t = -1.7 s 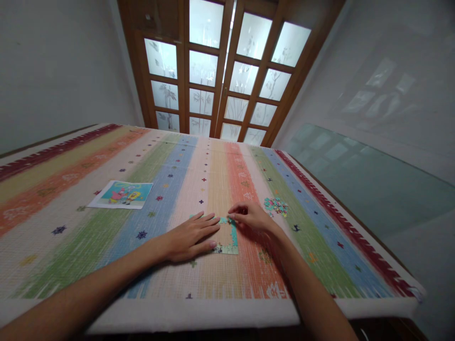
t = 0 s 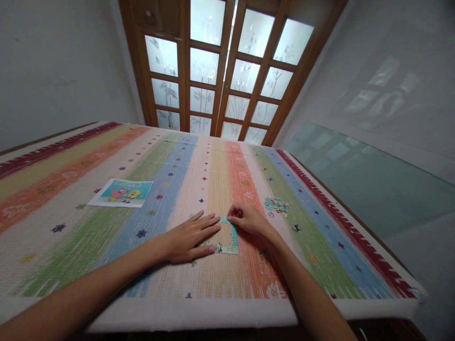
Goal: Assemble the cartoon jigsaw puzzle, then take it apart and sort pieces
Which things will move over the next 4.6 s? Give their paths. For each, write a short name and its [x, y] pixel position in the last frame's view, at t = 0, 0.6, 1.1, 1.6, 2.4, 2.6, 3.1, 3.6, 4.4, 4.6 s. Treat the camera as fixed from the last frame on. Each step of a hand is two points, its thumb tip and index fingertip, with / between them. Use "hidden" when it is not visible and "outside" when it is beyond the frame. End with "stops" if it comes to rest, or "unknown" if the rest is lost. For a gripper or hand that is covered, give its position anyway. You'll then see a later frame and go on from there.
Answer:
partly assembled turquoise jigsaw puzzle: [213, 235] [213, 235] [213, 235] [211, 234] [212, 220] stops
left hand: [216, 253]/[224, 231] [215, 251]/[223, 230] [201, 221]/[197, 242] [194, 251]/[202, 221] [187, 230]/[192, 202] [188, 231]/[196, 206] [188, 233]/[197, 206] stops
right hand: [228, 219]/[229, 220] [228, 219]/[230, 220] [227, 210]/[230, 217] [233, 258]/[227, 216] [233, 236]/[233, 205] [232, 233]/[232, 206] [232, 238]/[231, 206] [232, 240]/[230, 208] stops

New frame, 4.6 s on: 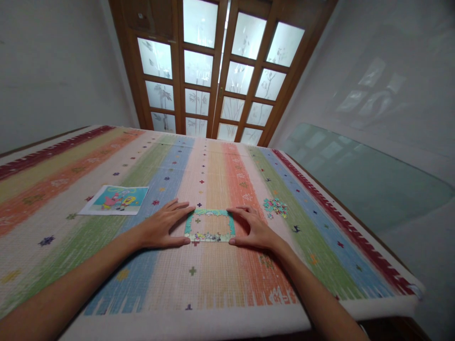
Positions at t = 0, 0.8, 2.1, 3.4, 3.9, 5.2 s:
left hand: [188, 243]/[197, 210] [190, 242]/[195, 210] [190, 241]/[194, 210] [188, 232]/[198, 213] [188, 232]/[198, 216] [189, 236]/[198, 225]
right hand: [230, 245]/[228, 212] [229, 245]/[227, 212] [229, 243]/[228, 212] [234, 227]/[229, 224] [233, 235]/[229, 226] [233, 239]/[229, 226]

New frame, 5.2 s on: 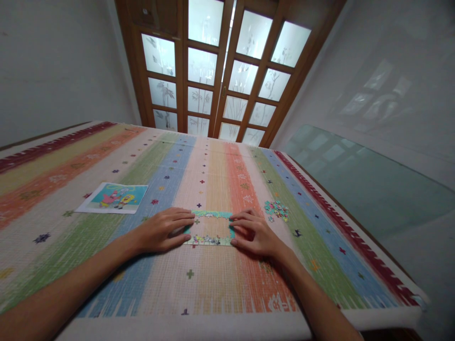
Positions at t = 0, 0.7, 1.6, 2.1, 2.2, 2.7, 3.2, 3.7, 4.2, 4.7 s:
small multicolored jigsaw piece: hidden hidden hidden [267, 220] [266, 219] [259, 218] [222, 229] [202, 225] stops
left hand: [188, 237]/[197, 225] [187, 244]/[197, 216] [189, 245]/[199, 214] [187, 246]/[199, 215] [187, 244]/[199, 215] [189, 244]/[200, 218] [190, 243]/[200, 220] [189, 242]/[201, 222] [184, 260]/[205, 244] [197, 256]/[207, 245]
right hand: [232, 241]/[228, 228] [230, 247]/[227, 216] [263, 215]/[267, 218] [267, 221]/[271, 224] [267, 222]/[269, 221] [256, 219]/[261, 218] [224, 229]/[219, 231] [207, 228]/[199, 227] [206, 228]/[198, 227] [207, 230]/[200, 230]

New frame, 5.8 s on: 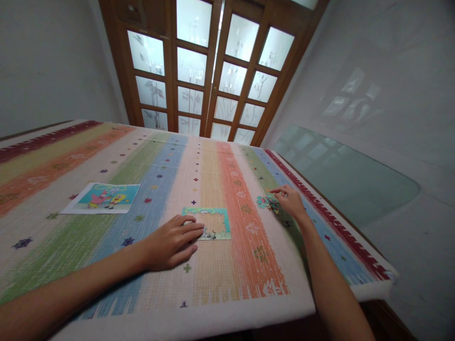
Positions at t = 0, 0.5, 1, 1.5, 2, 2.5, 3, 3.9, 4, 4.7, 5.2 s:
small yellow-green jigsaw piece: hidden hidden hidden hidden hidden [266, 205] [257, 205] [249, 213] [248, 212] [248, 214] [216, 227]
right hand: [277, 194]/[270, 193] [269, 208]/[264, 205] [270, 210]/[267, 206] [259, 210]/[259, 212] [267, 203]/[262, 200] [266, 205]/[264, 205] [255, 206]/[253, 204] [248, 216]/[245, 214] [249, 214]/[243, 211] [249, 218]/[247, 214] [219, 230]/[215, 231]

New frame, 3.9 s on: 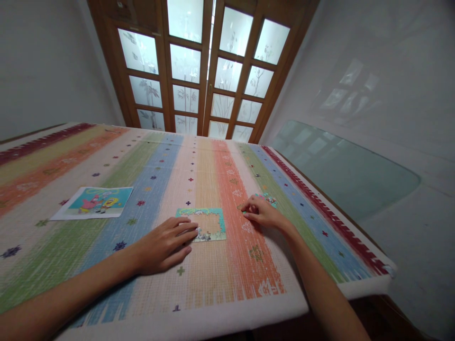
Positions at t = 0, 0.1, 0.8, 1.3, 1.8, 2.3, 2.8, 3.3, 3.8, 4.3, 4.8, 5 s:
small yellow-green jigsaw piece: [245, 212] [243, 211] [243, 213] [210, 228] stops
small yellow jigsaw piece: hidden hidden hidden hidden hidden hidden hidden hidden [268, 207] [265, 213] [237, 213] [226, 218]
right hand: [244, 215]/[241, 213] [245, 213]/[239, 209] [245, 217]/[244, 213] [214, 230]/[210, 231] [214, 228]/[210, 231] [216, 225]/[213, 226] [258, 214]/[255, 212] [255, 211]/[254, 214] [270, 211]/[265, 207] [262, 214]/[266, 214] [238, 213]/[234, 212] [226, 217]/[225, 217]

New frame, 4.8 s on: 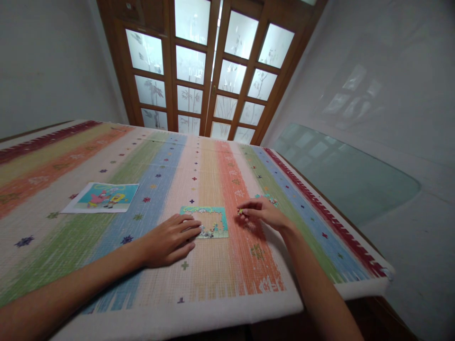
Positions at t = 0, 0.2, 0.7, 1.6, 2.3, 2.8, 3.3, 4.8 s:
small yellow jigsaw piece: [240, 212] [229, 216] [210, 224] stops
small pale yellow jigsaw piece: [259, 216] [259, 216] [259, 216] [259, 216] [259, 216] [259, 216] [261, 217] [221, 221]
right hand: [240, 212]/[237, 211] [229, 216]/[228, 215] [212, 224]/[211, 225] [212, 228]/[211, 229] [256, 193]/[253, 194] [274, 214]/[278, 215] [262, 219]/[268, 215] [223, 222]/[217, 221]

